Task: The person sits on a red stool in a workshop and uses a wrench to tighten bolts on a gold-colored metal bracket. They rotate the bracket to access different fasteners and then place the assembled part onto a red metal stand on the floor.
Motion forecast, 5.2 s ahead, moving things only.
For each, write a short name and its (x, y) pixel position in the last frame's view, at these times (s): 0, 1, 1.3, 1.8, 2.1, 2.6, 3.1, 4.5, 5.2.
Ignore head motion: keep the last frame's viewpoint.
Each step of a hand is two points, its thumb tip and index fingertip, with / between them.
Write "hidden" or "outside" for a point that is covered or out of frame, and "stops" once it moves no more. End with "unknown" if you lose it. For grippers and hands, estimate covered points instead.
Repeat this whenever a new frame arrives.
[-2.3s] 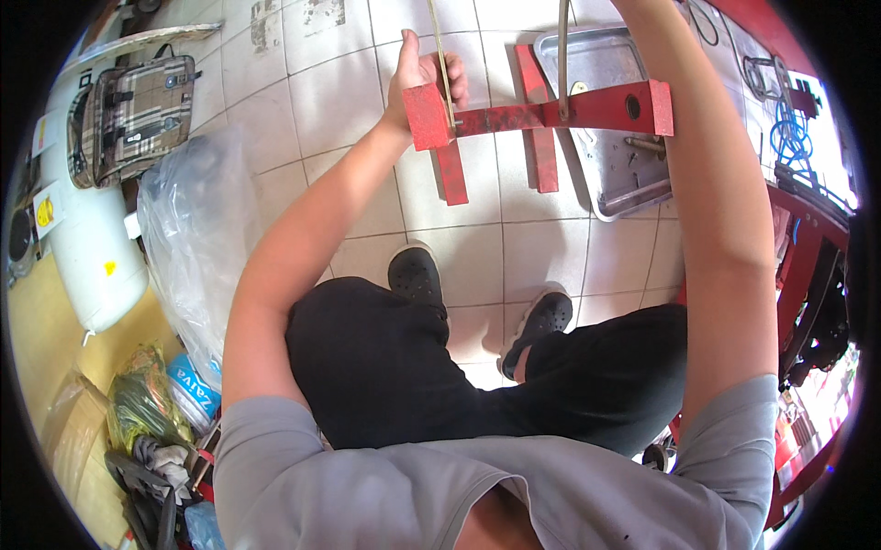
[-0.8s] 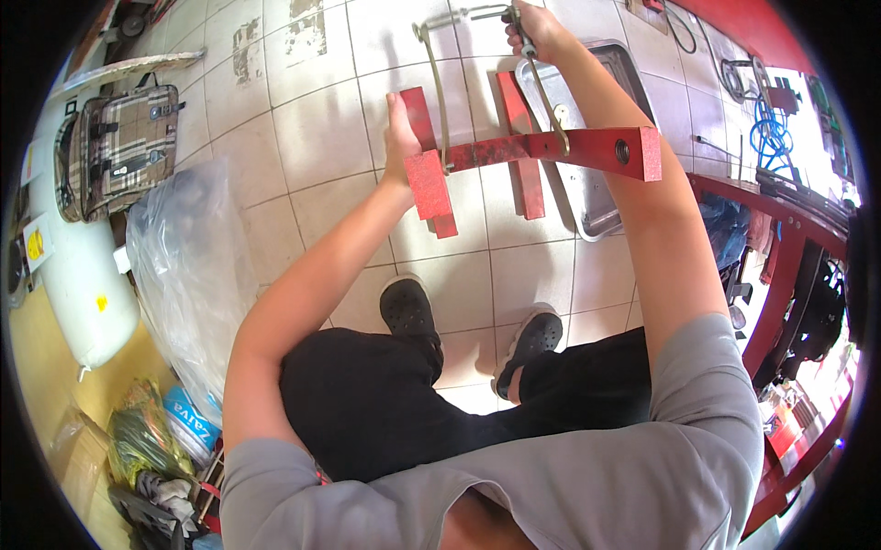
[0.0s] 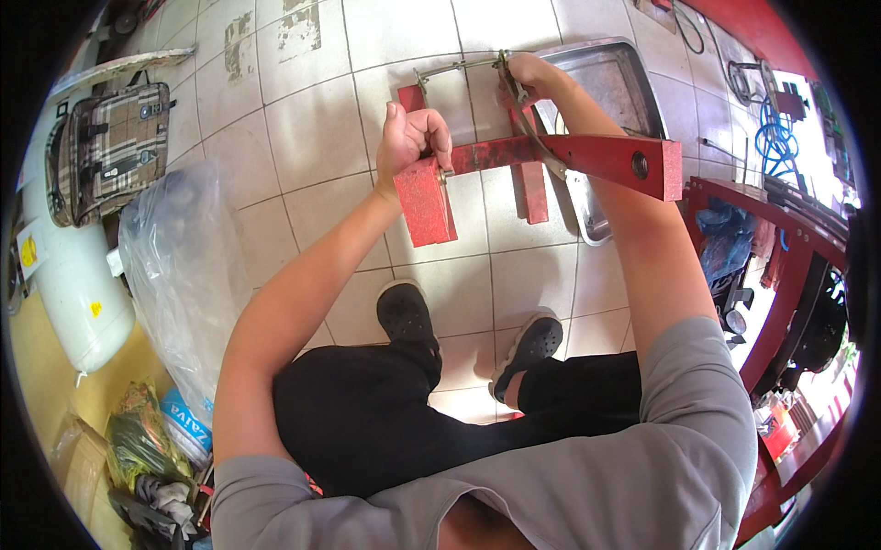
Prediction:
gold metal pivoting bracket: (475, 65) (499, 91) stops
silver wrench: (512, 82) (623, 259) (620, 276) (711, 211) (755, 207) (630, 182) (615, 183) (665, 154) (635, 163)
left hand: (381, 96)/(440, 146) (424, 92)/(456, 140) (412, 87)/(442, 135) (321, 208)/(302, 211) (451, 369)/(431, 366) (507, 390)/(502, 365) (515, 417)/(505, 380) (550, 162)/(536, 145) (568, 165)/(559, 144)
right hand: (500, 68)/(498, 87) (610, 268)/(607, 274) (608, 281)/(606, 286) (699, 231)/(689, 232) (741, 214)/(728, 211) (631, 194)/(630, 186) (617, 197)/(620, 185) (634, 149)/(628, 157) (608, 140)/(608, 140)

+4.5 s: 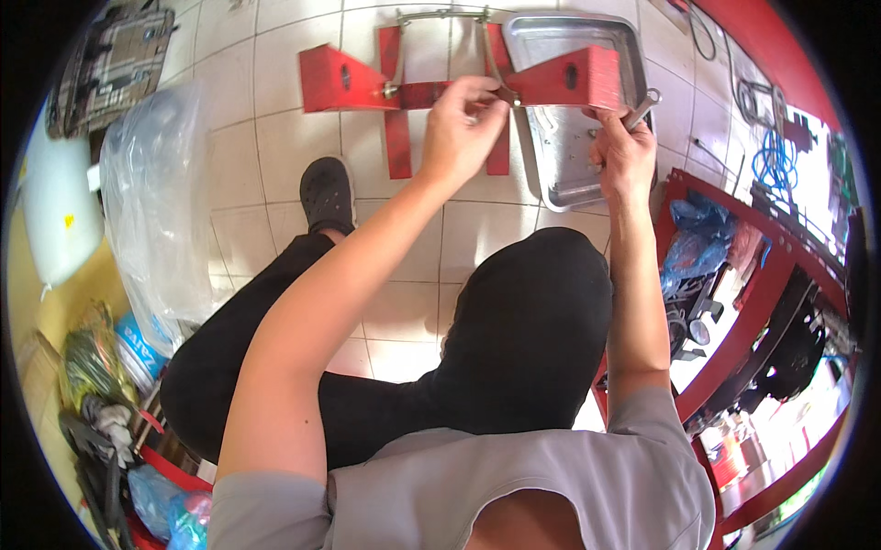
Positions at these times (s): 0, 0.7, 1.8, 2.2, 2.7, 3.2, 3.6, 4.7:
silver wrench: (636, 115) (601, 118) (578, 136) (574, 137) (576, 138) (599, 113) (597, 122) (584, 119)
left hand: (507, 102)/(497, 85) (526, 107)/(520, 86) (534, 97)/(534, 78) (536, 97)/(533, 80) (544, 115)/(531, 89) (545, 109)/(527, 86) (546, 121)/(521, 87) (435, 230)/(436, 211)
right hand: (602, 104)/(595, 113) (575, 91)/(576, 93) (573, 91)/(577, 88) (574, 90)/(575, 89) (575, 90)/(575, 92) (571, 92)/(571, 92) (567, 107)/(564, 113) (559, 120)/(551, 109)

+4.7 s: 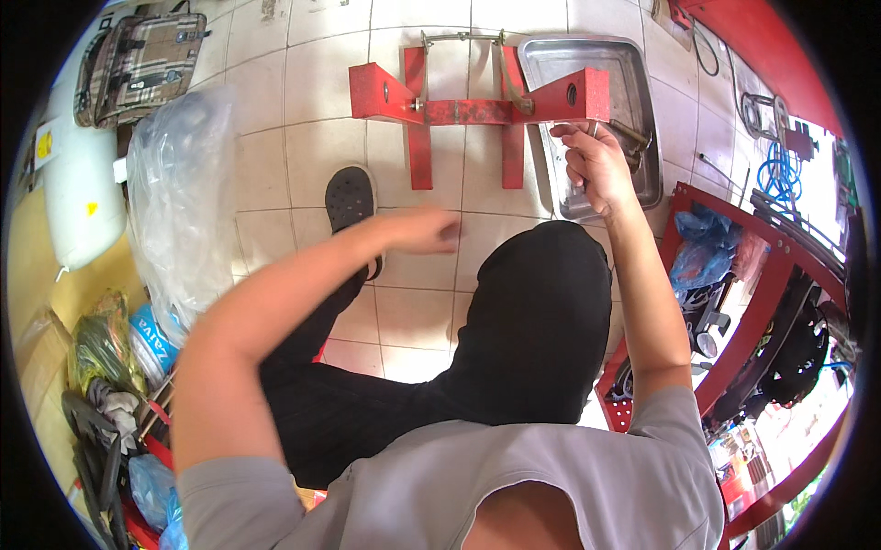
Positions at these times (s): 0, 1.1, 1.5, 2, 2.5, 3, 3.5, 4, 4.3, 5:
gold metal pivoting bracket: (464, 39) (464, 39) (464, 39) (464, 39) (464, 39) (470, 39) (515, 29) outside outside outside
silver wrench: (591, 135) (477, 224) (501, 205) (554, 144) (552, 143) (552, 146) (555, 149) (532, 181) (461, 125) outside
left hand: (453, 238)/(454, 221) (411, 150)/(422, 108) (422, 146)/(414, 109) (426, 134)/(419, 107) (396, 92)/(409, 61) (476, 36)/(458, 53) outside outside outside outside
right hand: (568, 136)/(561, 126) (466, 224)/(473, 229) (479, 206)/(491, 213) (525, 109)/(546, 108) (533, 112)/(544, 110) (534, 114)/(542, 111) (533, 116)/(548, 115) (506, 164)/(509, 176) (433, 121)/(435, 120) outside

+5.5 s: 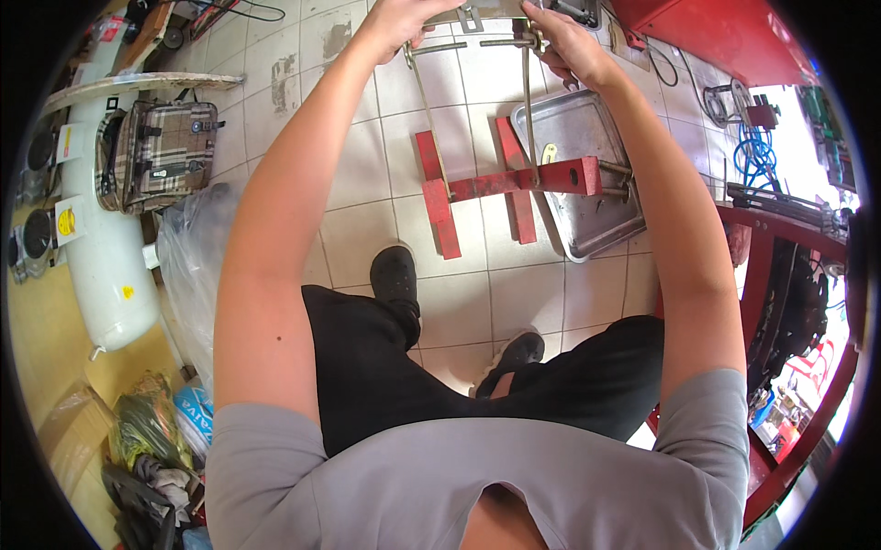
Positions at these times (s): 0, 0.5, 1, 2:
gold metal pivoting bracket: (472, 43) (525, 88) stops
left hand: outside/(453, 10) outside/(427, 21) stops

